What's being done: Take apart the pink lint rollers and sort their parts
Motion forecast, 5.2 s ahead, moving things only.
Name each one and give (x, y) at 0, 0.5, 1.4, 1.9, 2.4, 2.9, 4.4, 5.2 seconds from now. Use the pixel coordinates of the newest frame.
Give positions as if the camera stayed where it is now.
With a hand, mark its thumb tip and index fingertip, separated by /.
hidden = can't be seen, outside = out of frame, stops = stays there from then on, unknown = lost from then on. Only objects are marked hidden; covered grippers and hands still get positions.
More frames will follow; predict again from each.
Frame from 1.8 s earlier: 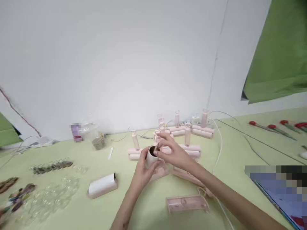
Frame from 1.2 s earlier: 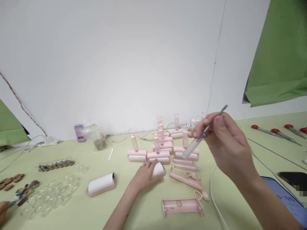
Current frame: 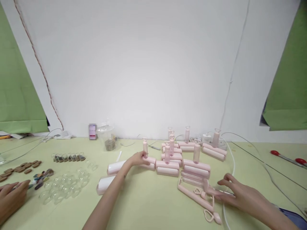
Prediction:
thin metal pry tool: (177, 199) (165, 171) (183, 171) (185, 174) (162, 175) (202, 177) (179, 198) (182, 192)
white lint roll: (146, 165) (152, 203) (163, 216) (162, 214) (159, 195) (152, 182) (156, 191) (167, 187)
pink roller frame: (147, 160) (149, 196) (159, 207) (162, 202) (158, 186) (162, 184) (162, 183) (172, 181)
clear pink roller cover: hidden (152, 209) (164, 220) (162, 219) (159, 199) (141, 178) (148, 177) (148, 177)
clear pink roller handle: (145, 148) (150, 177) (161, 190) (162, 188) (159, 174) (179, 175) hidden hidden
left hand: (148, 164)/(146, 158) (153, 188)/(157, 177) (167, 216)/(169, 187) (151, 219)/(150, 190) (150, 198)/(148, 182) (140, 175)/(153, 177) (162, 193)/(160, 187) (173, 188)/(165, 187)
right hand: (218, 191)/(219, 189) (167, 171)/(165, 174) (177, 172)/(187, 173) (182, 182)/(179, 170) (157, 172)/(161, 175) (187, 181)/(180, 171) (180, 199)/(183, 207) (181, 193)/(174, 181)

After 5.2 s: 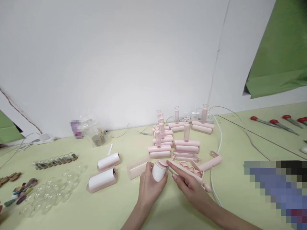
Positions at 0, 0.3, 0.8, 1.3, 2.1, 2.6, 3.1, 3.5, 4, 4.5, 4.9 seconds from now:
thin metal pry tool: (175, 173) (174, 166) (174, 173) (182, 173) (178, 200) (160, 161) (148, 165) (148, 165) (151, 161) (145, 137) (170, 131)
white lint roll: (159, 172) (161, 169) (162, 178) (155, 172) (157, 207) (130, 165) (127, 169) (128, 169) (129, 169) (131, 158) (134, 155)
pink roller frame: (164, 165) (169, 171) (169, 181) (163, 168) (167, 190) (163, 175) stops
left hand: (165, 171)/(158, 171) (170, 163)/(163, 161) (168, 170)/(161, 170) (162, 173)/(158, 168) (164, 204)/(171, 207) (135, 164)/(132, 158) (134, 169)/(131, 161) (134, 169)/(131, 162) (134, 170)/(132, 162) (140, 158)/(133, 148) (142, 154)/(135, 144)
right hand: (174, 175)/(166, 164) (175, 170)/(171, 155) (175, 172)/(169, 164) (178, 172)/(174, 171) (188, 200)/(185, 193) (163, 162)/(160, 164) (149, 164)/(157, 175) (150, 163)/(156, 174) (152, 160)/(155, 168) (144, 138)/(146, 137) (136, 145)/(139, 149)

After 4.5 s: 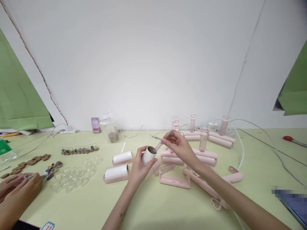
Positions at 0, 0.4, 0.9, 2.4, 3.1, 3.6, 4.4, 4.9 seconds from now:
thin metal pry tool: (162, 139) (190, 136) (262, 128) (201, 165) (188, 184) (195, 166) (180, 171) (189, 187)
white lint roll: (149, 155) (151, 153) (153, 158) (126, 149) stops
white lint roll: (172, 160) (172, 160) (172, 160) (166, 168) (159, 199) (165, 224) (172, 205) (187, 210)
pink roller frame: (170, 154) (170, 154) (170, 154) (163, 164) (163, 198) (167, 196) (171, 194) (185, 199)
clear pink roller cover: hidden hidden hidden hidden hidden hidden (170, 208) (187, 213)
clear pink roller handle: (172, 143) (172, 143) (172, 143) (161, 150) (170, 172) (177, 190) (166, 179) (186, 181)
pink handle cap with heart loop: hidden hidden hidden (158, 145) (174, 158) (187, 168) (171, 157) (171, 157)
left hand: (154, 158)/(149, 148) (156, 155)/(150, 145) (155, 162)/(152, 154) (171, 147)/(165, 149) (192, 196)/(194, 200) (189, 192)/(179, 195) (173, 200)/(167, 192) (185, 212)/(180, 188)
right hand: (162, 139)/(163, 139) (152, 145)/(155, 149) (262, 125)/(246, 133) (207, 166)/(201, 170) (184, 185)/(199, 194) (182, 163)/(192, 175) (185, 170)/(186, 175) (183, 185)/(188, 184)

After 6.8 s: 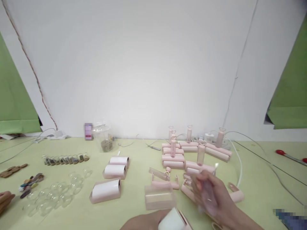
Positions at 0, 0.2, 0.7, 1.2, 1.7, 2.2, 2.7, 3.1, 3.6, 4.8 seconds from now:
thin metal pry tool: (196, 165) (193, 164) (181, 182) (180, 198) (170, 181) (176, 164) hidden hidden hidden (183, 163)
white lint roll: (160, 202) (156, 202) (154, 188) (155, 190) (151, 176) (153, 169) (139, 176) (162, 195) (161, 189) (162, 185)
pink roller frame: (170, 203) (167, 205) (159, 177) (161, 179) (156, 167) (161, 166) (178, 168) (184, 161) (172, 161) (178, 177)
clear pink roller handle: (207, 195) (191, 167) hidden hidden hidden hidden hidden hidden hidden hidden
right hand: (194, 173)/(200, 190) (188, 167)/(189, 166) (180, 185)/(178, 191) (176, 198)/(173, 208) (170, 187)/(160, 168) (168, 168)/(169, 149) (177, 155)/(176, 159) (181, 156)/(180, 147) (179, 164)/(176, 160) (177, 169)/(174, 169)

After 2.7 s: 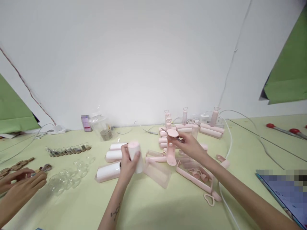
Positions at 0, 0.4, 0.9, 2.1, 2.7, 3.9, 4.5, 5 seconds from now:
thin metal pry tool: hidden hidden hidden (174, 141) (231, 119) hidden hidden (204, 173)
white lint roll: (136, 157) (158, 171) (156, 166) (156, 162) (162, 174) (146, 176) (130, 139) (129, 139)
white lint roll: (169, 144) (169, 144) (169, 144) (169, 144) (169, 144) (169, 144) (169, 144) (171, 137)
pink roller frame: (172, 148) (177, 141) (167, 142) (174, 156) stops
pink roller frame: (169, 139) (169, 139) (169, 139) (169, 139) (169, 139) (169, 139) (169, 139) (170, 131)
clear pink roller cover: (157, 173) (157, 173) (157, 173) (157, 173) (162, 183) (145, 176) (132, 140) hidden
clear pink roller handle: (169, 130) (169, 130) (169, 130) (169, 130) (169, 130) (169, 130) (169, 130) (168, 122)
left hand: (140, 150)/(135, 147) (163, 179)/(166, 164) (159, 172)/(161, 156) (161, 168)/(157, 153) (166, 182)/(170, 165) (147, 183)/(151, 162) (139, 136)/(138, 129) (173, 121)/(171, 121)
right hand: (170, 136)/(170, 140) (174, 136)/(173, 128) (174, 144)/(171, 141) (169, 147)/(166, 148) (227, 115)/(219, 130) unknown

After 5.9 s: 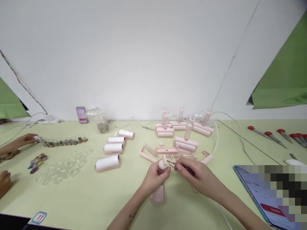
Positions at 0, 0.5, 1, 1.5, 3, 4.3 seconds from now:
thin metal pry tool: (178, 165) (185, 179) (190, 163) (193, 153) (181, 150) (166, 159)
white lint roll: (158, 192) (159, 185) (166, 182) (173, 189) (157, 165) (150, 157)
pink roller frame: (158, 188) (164, 185) (171, 181) (174, 182) (166, 167) (154, 149)
clear pink roller cover: hidden hidden hidden (172, 192) (169, 172) (169, 172)
clear pink roller handle: (162, 169) (176, 183) (187, 198) (174, 170) (185, 161) hidden
pink handle cap with heart loop: (163, 163) (190, 178) (199, 164) hidden hidden hidden
left hand: (171, 167)/(164, 172) (182, 187)/(177, 188) (186, 196)/(179, 194) (173, 192)/(172, 164) (170, 159)/(167, 152) (156, 157)/(153, 148)
right hand: (178, 166)/(181, 175) (177, 175)/(192, 181) (181, 161)/(195, 174) (197, 160)/(199, 159) (179, 160)/(176, 162) (169, 160)/(165, 170)

